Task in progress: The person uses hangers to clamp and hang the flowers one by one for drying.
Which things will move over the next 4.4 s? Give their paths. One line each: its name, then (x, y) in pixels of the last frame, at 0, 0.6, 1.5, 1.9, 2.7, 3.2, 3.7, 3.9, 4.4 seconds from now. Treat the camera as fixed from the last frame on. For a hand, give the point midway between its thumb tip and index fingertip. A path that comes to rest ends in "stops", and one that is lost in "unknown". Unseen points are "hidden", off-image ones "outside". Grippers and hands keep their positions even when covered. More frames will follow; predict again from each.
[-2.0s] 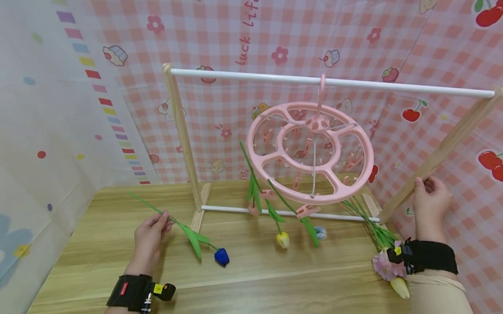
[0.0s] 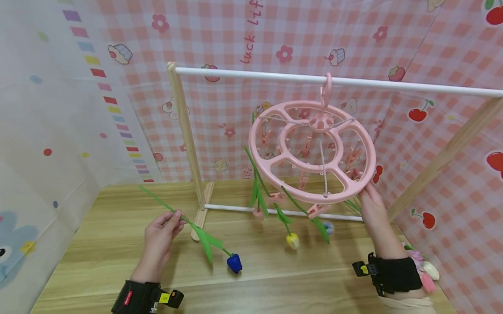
dark blue tulip: (197, 230) (201, 231) (213, 229) (216, 228) (224, 226) (231, 223) (234, 221) (235, 221) (240, 222)
round pink clip hanger: (312, 150) (311, 152) (317, 155) (317, 156) (310, 159) (309, 162) (306, 161) stops
left hand: (182, 209) (187, 209) (200, 207) (204, 207) (211, 204) (216, 200) (220, 201) (222, 201) (227, 201)
right hand: (351, 175) (346, 184) (322, 205) (303, 213) (269, 210) (255, 200) stops

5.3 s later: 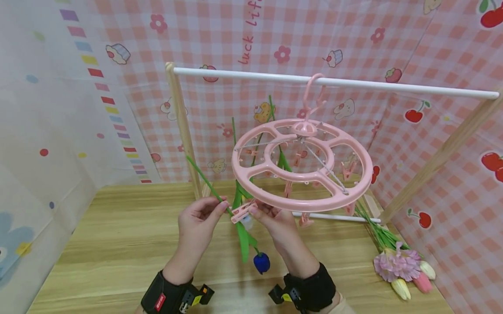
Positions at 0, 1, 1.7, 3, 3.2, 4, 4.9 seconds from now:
dark blue tulip: (238, 222) (248, 219) (258, 217) (330, 204) stops
round pink clip hanger: (303, 162) (306, 160) (308, 159) (300, 149) stops
left hand: (226, 200) (225, 204) (220, 207) (190, 183) (191, 176) (199, 163) (199, 166)
right hand: (251, 200) (254, 200) (257, 203) (315, 238) (331, 243) (367, 238) (368, 228)

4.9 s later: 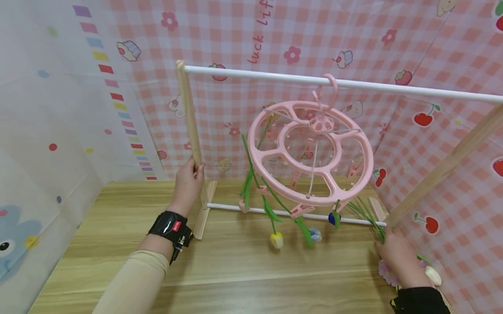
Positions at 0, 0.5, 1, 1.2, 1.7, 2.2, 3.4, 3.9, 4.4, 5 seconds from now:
ruffled lilac flower: (387, 271) (387, 271) (387, 271) (391, 276) (395, 275) (392, 265) hidden hidden (373, 239) (323, 238)
left hand: (205, 165) (205, 165) (205, 166) (205, 166) (205, 165) (205, 165) (197, 159) (203, 174) (224, 186) (246, 207)
right hand: (374, 231) (372, 233) (371, 237) (372, 236) (376, 232) (377, 222) (374, 219) (376, 213) (366, 211) (314, 229)

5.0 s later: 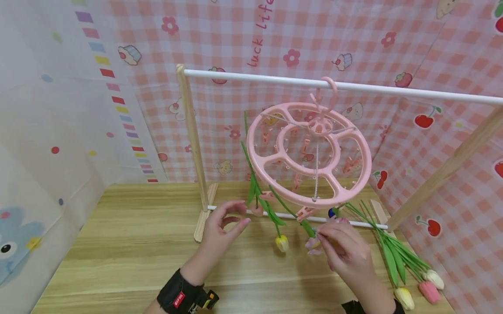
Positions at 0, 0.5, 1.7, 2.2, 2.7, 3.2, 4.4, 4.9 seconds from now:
round pink clip hanger: (309, 153) (309, 153) (309, 153) (309, 153) (309, 153) (314, 154) (314, 158) (318, 159)
ruffled lilac flower: (321, 241) (315, 230) (280, 257) (284, 261) (287, 253) (285, 255) (289, 263) (289, 266)
left hand: (246, 210) (262, 234) (254, 232) (255, 232) (246, 228) (244, 229) (249, 234) (252, 237)
right hand: (314, 232) (279, 238) (271, 240) (273, 239) (377, 199) (365, 172) (346, 195) (317, 213)

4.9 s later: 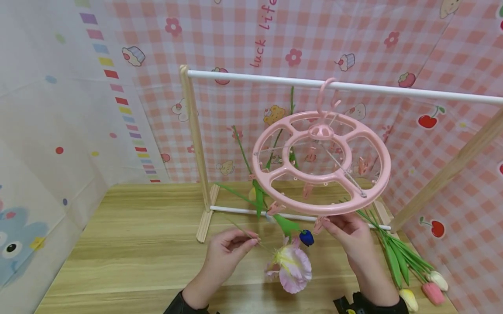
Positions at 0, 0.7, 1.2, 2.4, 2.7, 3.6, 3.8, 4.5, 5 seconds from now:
ruffled lilac flower: (292, 266) (289, 261) (289, 251) (290, 246) (290, 245) (288, 246) (290, 245) (297, 236) (346, 226)
left hand: (254, 237) (256, 232) (253, 221) (253, 213) (254, 212) (251, 209) (251, 210) (242, 209) (231, 204)
right hand: (320, 214) (282, 216) (281, 213) (282, 212) (281, 210) (278, 211) (279, 210) (292, 210) (316, 217)

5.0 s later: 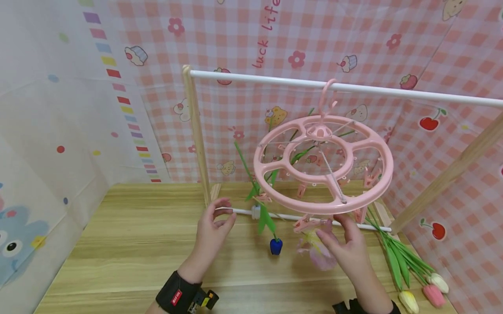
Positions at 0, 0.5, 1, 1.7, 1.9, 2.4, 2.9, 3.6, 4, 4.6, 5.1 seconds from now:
pale yellow tulip: (409, 302) (409, 302) (409, 302) (409, 302) (409, 302) hidden hidden hidden (436, 295) (419, 289) (404, 284)
left hand: (232, 205) (207, 186) (202, 172) (210, 175) stops
right hand: (318, 218) (352, 226) (373, 231) (376, 236) (378, 238) (378, 241) (378, 241) (377, 242) (380, 242) (386, 233) (392, 227)

